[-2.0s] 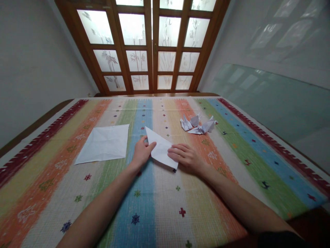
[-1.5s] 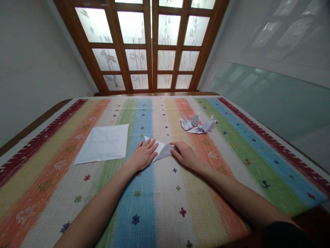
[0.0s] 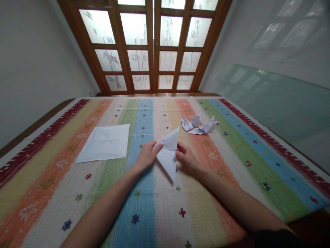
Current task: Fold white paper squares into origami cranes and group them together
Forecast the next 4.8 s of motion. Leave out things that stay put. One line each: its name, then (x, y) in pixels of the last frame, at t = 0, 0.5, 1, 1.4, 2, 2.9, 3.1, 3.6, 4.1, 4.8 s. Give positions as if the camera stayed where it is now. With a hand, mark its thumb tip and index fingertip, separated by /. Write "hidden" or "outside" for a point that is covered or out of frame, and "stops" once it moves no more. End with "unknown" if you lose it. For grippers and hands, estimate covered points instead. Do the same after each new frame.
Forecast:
partly folded white origami paper: (169, 152) (172, 148) (170, 152) (169, 151) (179, 150) (170, 155) stops
left hand: (163, 144)/(159, 152) (156, 140)/(152, 142) (176, 163)/(164, 135) (171, 160)/(163, 133) (183, 176)/(174, 139) (158, 151)/(167, 142) (157, 153)/(167, 149) (166, 159)/(166, 154) (172, 164)/(171, 144) (165, 167)/(166, 144)
right hand: (173, 152)/(167, 145) (173, 147)/(173, 148) (173, 155)/(167, 151) (172, 153)/(168, 150) (174, 147)/(180, 137) (178, 148)/(172, 146) (179, 152)/(171, 150) (175, 154)/(177, 156) (180, 154)/(182, 158) (179, 157)/(178, 152)

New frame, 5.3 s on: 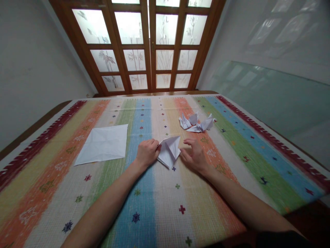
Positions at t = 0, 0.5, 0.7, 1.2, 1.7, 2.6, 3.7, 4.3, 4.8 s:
partly folded white origami paper: (169, 152) (165, 145) (165, 145) (165, 146) (163, 145) (163, 147) (164, 146) (164, 143) (162, 142)
left hand: (159, 146)/(157, 149) (159, 149)/(159, 150) (159, 151)/(159, 151) (164, 166)/(163, 135) (163, 150)/(157, 133) (160, 145)/(156, 135) (158, 145)/(158, 137) (161, 152)/(161, 154) (159, 148)/(161, 145)
right hand: (182, 149)/(181, 144) (166, 156)/(166, 154) (163, 153)/(160, 152) (164, 154)/(157, 148) (171, 155)/(160, 145) (170, 155)/(166, 156) (172, 144)/(168, 145) (175, 144)/(172, 146) (169, 140)/(166, 140)

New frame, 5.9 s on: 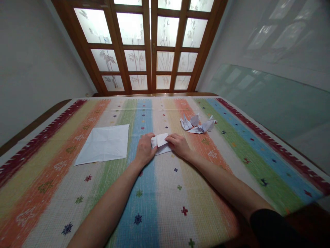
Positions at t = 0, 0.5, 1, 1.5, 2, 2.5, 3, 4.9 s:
partly folded white origami paper: (161, 143) (161, 144) (161, 143) (163, 143) (167, 127) (168, 143) (167, 144) (160, 144)
left hand: (156, 145)/(157, 137) (155, 147)/(161, 145) (162, 150)/(160, 139) (162, 151)/(159, 138) (152, 142)/(149, 129) (166, 157)/(163, 143) (165, 157)/(162, 138) (163, 160)/(157, 133)
right hand: (169, 141)/(164, 142) (166, 147)/(159, 142) (163, 149)/(162, 139) (169, 140)/(169, 133) (173, 132)/(170, 130) (178, 139)/(177, 134) (176, 141)/(175, 139) unknown

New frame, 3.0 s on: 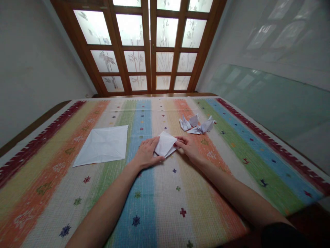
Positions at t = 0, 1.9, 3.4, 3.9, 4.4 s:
left hand: (164, 158)/(161, 139) (162, 161)/(156, 134) (154, 148)/(156, 137) (155, 149)/(160, 141) (161, 151)/(163, 147)

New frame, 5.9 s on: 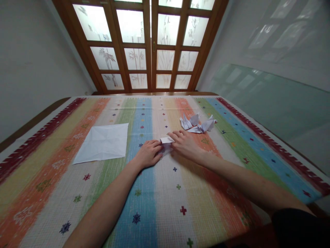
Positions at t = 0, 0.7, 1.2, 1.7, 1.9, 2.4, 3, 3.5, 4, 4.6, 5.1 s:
partly folded white origami paper: (166, 145) (168, 144) (166, 142) (166, 143) (165, 144) (166, 144) (167, 144) (164, 145) (167, 148) (167, 153) (168, 151)
left hand: (162, 154)/(164, 152) (163, 155)/(166, 145) (162, 155)/(165, 148) (164, 156)/(167, 149) (162, 152)/(162, 148) (162, 152)/(165, 146) (164, 155)/(164, 144) (166, 159)/(162, 139) (159, 151)/(163, 146) (162, 151)/(161, 152) (160, 149)/(159, 152)
right hand: (172, 145)/(172, 144) (177, 148)/(174, 143) (170, 142)/(173, 145) (172, 141)/(170, 138) (172, 142)/(169, 142) (168, 153)/(165, 150) (166, 159)/(163, 158) (163, 147)/(164, 134) (174, 148)/(168, 146) (173, 151)/(171, 152) (172, 146)/(174, 149)

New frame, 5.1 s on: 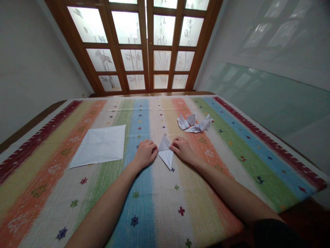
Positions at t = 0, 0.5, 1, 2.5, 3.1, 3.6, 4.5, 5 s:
left hand: (158, 150)/(157, 152) (159, 147)/(156, 150) (159, 149)/(164, 146) (159, 148)/(159, 143) (155, 149)/(159, 150) (156, 147)/(155, 142) (154, 147)/(156, 148) (153, 148)/(155, 150)
right hand: (169, 146)/(171, 149) (169, 145)/(173, 148) (171, 145)/(175, 146) (172, 144)/(170, 140) (171, 149)/(166, 150) (169, 147)/(166, 140) (170, 146)/(168, 148) (170, 149)/(168, 150)

